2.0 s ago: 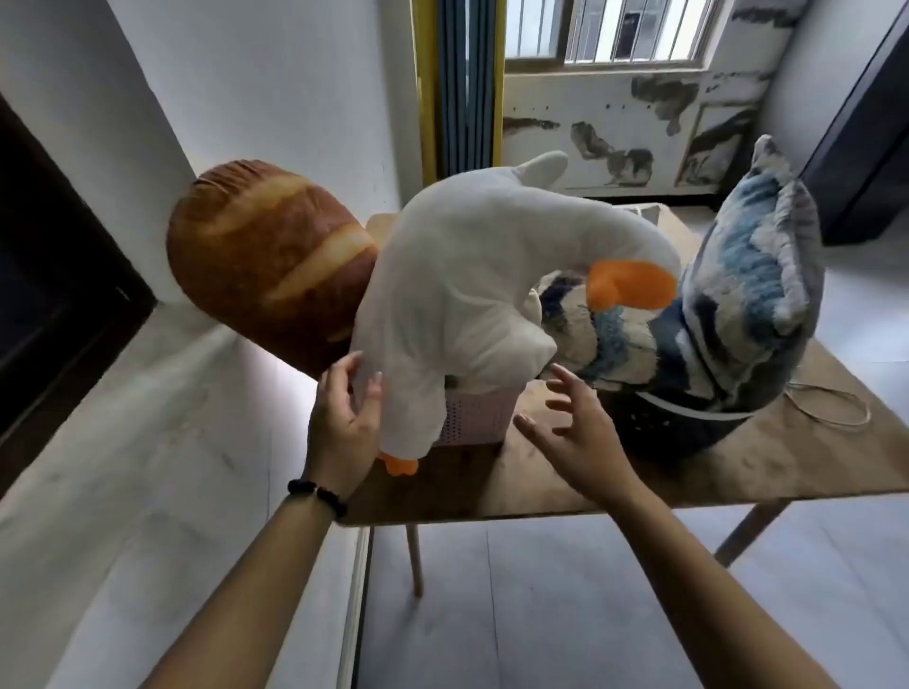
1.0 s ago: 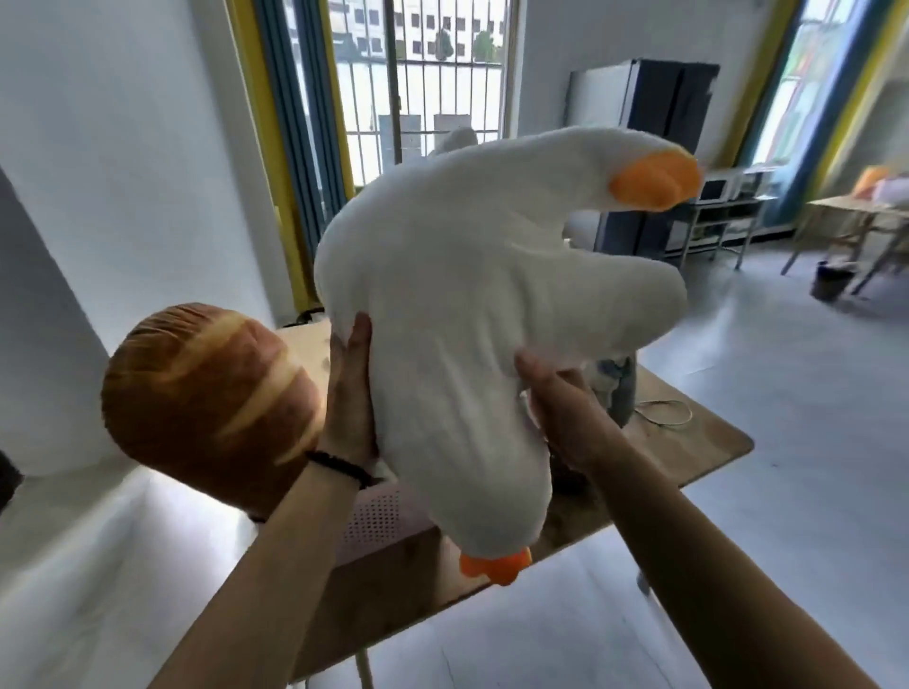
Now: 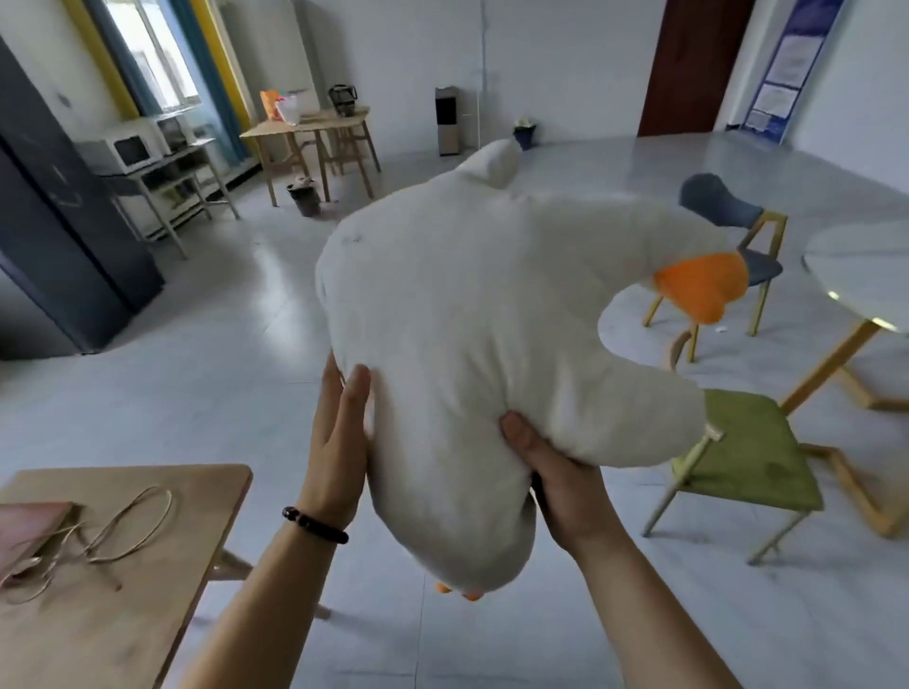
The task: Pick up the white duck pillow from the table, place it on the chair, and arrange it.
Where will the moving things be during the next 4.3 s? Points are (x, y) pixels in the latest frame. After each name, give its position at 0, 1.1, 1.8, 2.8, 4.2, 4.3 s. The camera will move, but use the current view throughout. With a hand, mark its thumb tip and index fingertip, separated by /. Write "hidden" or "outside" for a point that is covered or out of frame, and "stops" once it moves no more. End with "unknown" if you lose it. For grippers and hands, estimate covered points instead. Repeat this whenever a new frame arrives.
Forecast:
white duck plush pillow: (469, 348) (631, 174) (732, 141) (719, 227) (710, 232) (710, 235)
left hand: (364, 364)/(366, 328) (602, 153)/(601, 163) (702, 129)/(707, 133) (705, 217)/(699, 226) (716, 222)/(716, 214) (716, 222)/(717, 214)
right hand: (499, 432)/(503, 395) (612, 179)/(626, 185) (712, 136)/(733, 143) (695, 245)/(703, 234) (722, 228)/(732, 227) (731, 234)/(741, 234)

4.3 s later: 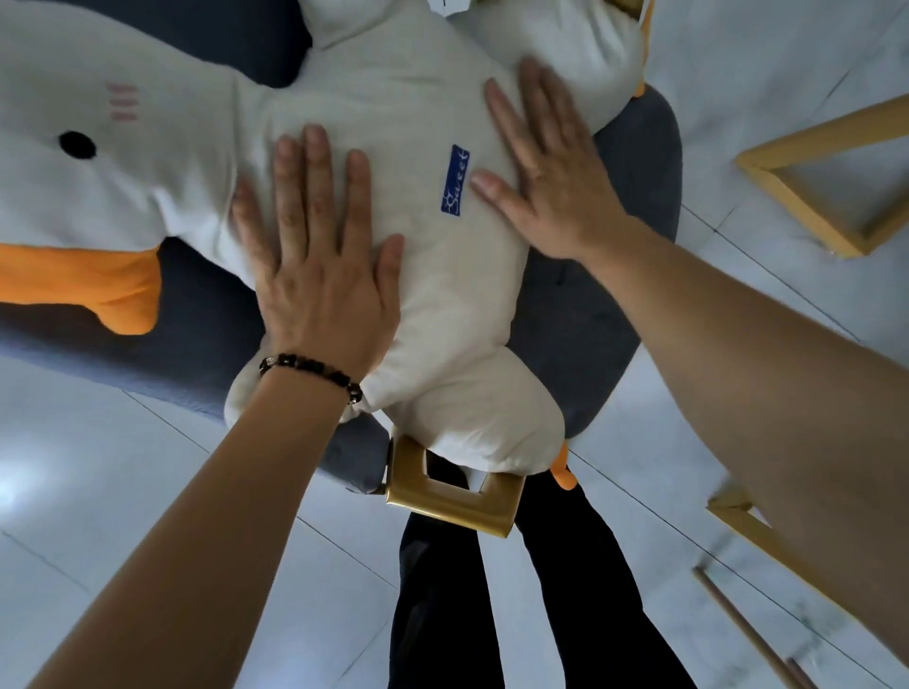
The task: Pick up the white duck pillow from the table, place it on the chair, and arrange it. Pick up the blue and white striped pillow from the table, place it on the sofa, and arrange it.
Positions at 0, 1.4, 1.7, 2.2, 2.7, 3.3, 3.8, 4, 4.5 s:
white duck plush pillow: (398, 213) (368, 238) (371, 222) (402, 225) (384, 229) (378, 267) stops
left hand: (391, 232)/(345, 149) (150, 211)/(89, 112) (146, 197)/(113, 98) (424, 365)/(421, 282) (347, 410)/(342, 351) unknown
right hand: (476, 172)/(495, 92) (320, 47)/outside (347, 293)/(368, 180) (451, 449)/(511, 343) (490, 446)/(511, 368) outside unknown

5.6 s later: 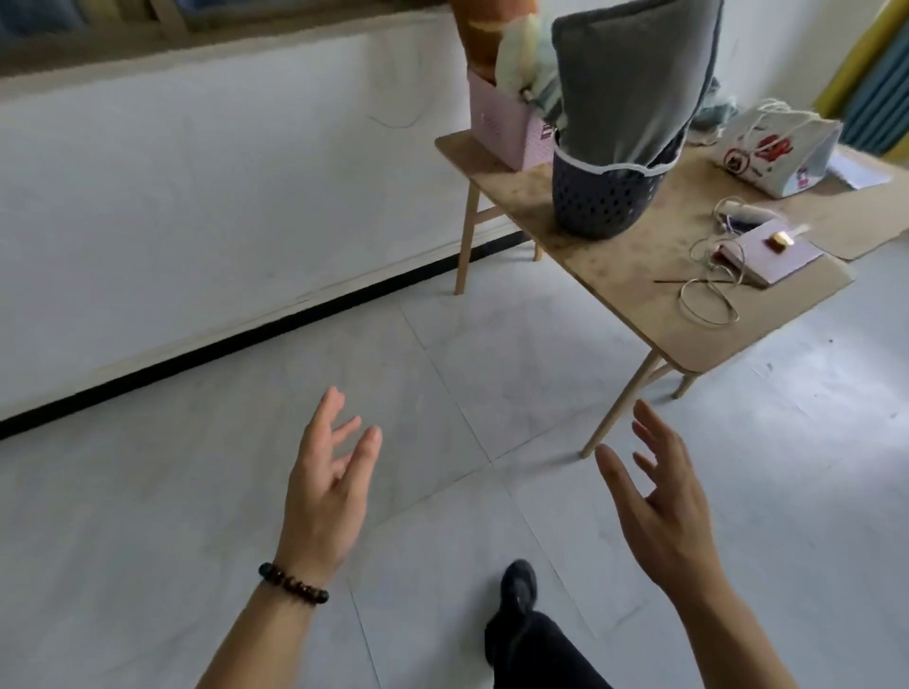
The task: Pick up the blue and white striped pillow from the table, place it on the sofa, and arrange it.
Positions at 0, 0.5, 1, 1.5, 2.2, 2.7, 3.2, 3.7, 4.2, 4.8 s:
blue and white striped pillow with gray back: (629, 92) (629, 92) (629, 92) (642, 88) (660, 66) (664, 88) (679, 79) outside outside (720, 14)
left hand: (370, 433)/(335, 386) (446, 196)/(423, 178) (518, 117)/(510, 108) (583, 108)/(586, 118) (594, 153)/(608, 130) (602, 155)/(605, 145) (609, 168)/(602, 177) (613, 170)/(611, 178) outside/(722, 4) outside
right hand: (603, 457)/(634, 403) (572, 207)/(600, 188) (571, 142)/(614, 132) (581, 116)/(665, 101) (633, 104)/(684, 82) (614, 119)/(696, 118) (656, 118)/(669, 105) outside outside (648, 7)/(693, 56)

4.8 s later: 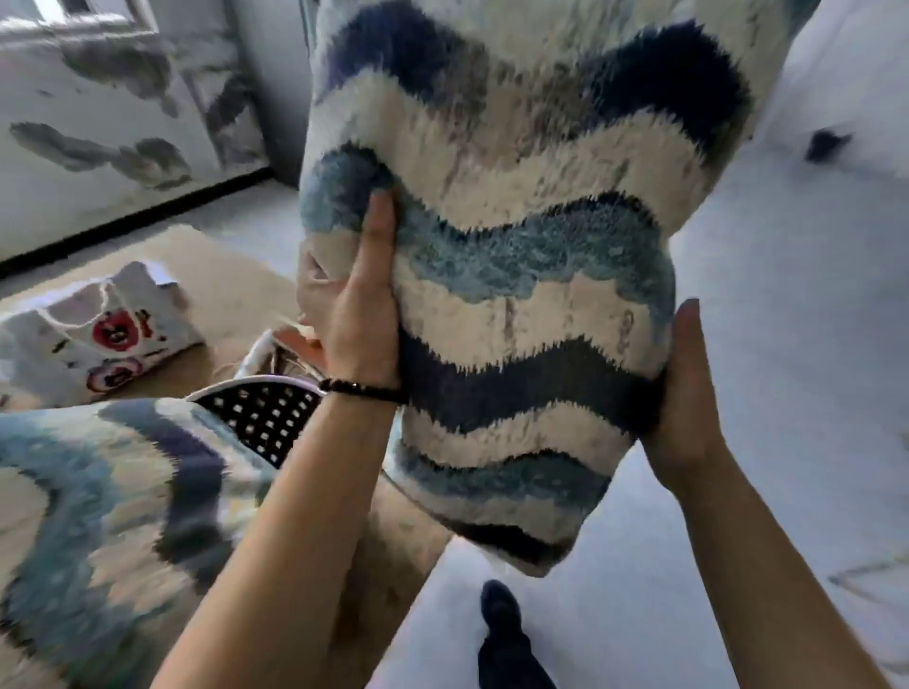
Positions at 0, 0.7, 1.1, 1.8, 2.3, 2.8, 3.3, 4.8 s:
blue and white striped pillow with gray back: (511, 241) outside hidden hidden hidden hidden hidden hidden
left hand: (387, 202)/(371, 208) outside outside unknown

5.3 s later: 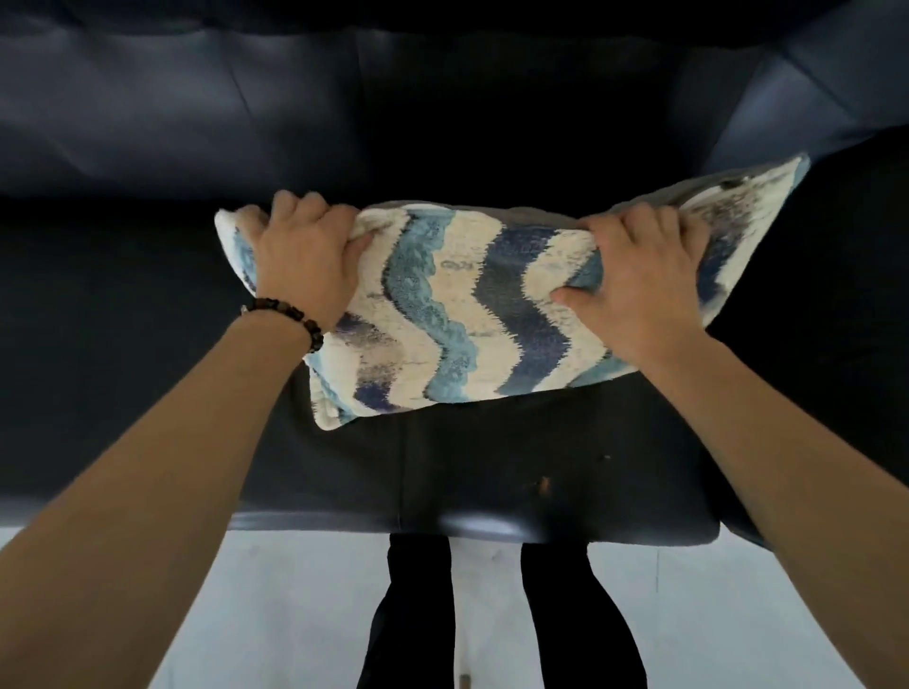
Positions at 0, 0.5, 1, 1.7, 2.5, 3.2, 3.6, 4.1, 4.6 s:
blue and white striped pillow with gray back: (490, 298) (424, 206) (419, 197) (439, 212) (435, 199) (434, 201) (427, 204) (417, 197) (430, 197)
left hand: (355, 231)/(336, 224) (307, 150)/(284, 102) (247, 126)/(179, 121) (276, 200)/(258, 215) (344, 151)/(316, 87) (335, 174)/(284, 117) (358, 291)/(320, 309) (248, 233)/(261, 252) (355, 169)/(321, 109)
right hand: (558, 291)/(595, 223) (511, 209)/(557, 141) (551, 148)/(679, 138) (605, 227)/(634, 237) (525, 223)/(573, 145) (574, 307)/(532, 257) (456, 297)/(423, 205) (463, 300)/(433, 211) (488, 283)/(544, 173)

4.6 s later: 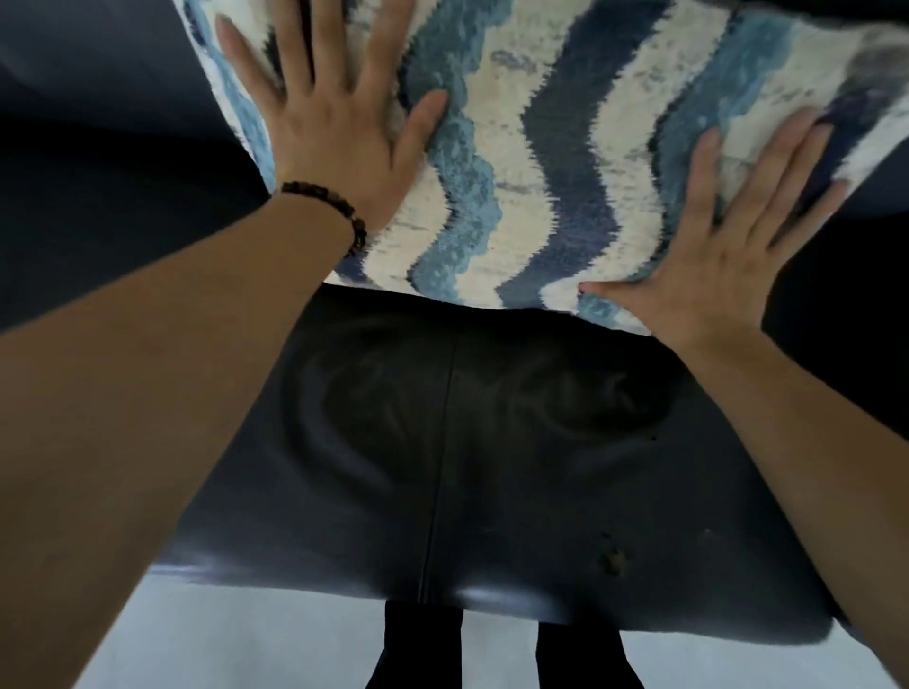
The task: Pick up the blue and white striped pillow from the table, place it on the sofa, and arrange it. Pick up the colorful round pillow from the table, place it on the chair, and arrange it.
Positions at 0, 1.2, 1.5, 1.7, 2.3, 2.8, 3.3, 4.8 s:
blue and white striped pillow with gray back: (540, 149) (606, 136) (606, 136) (606, 136) hidden hidden hidden hidden

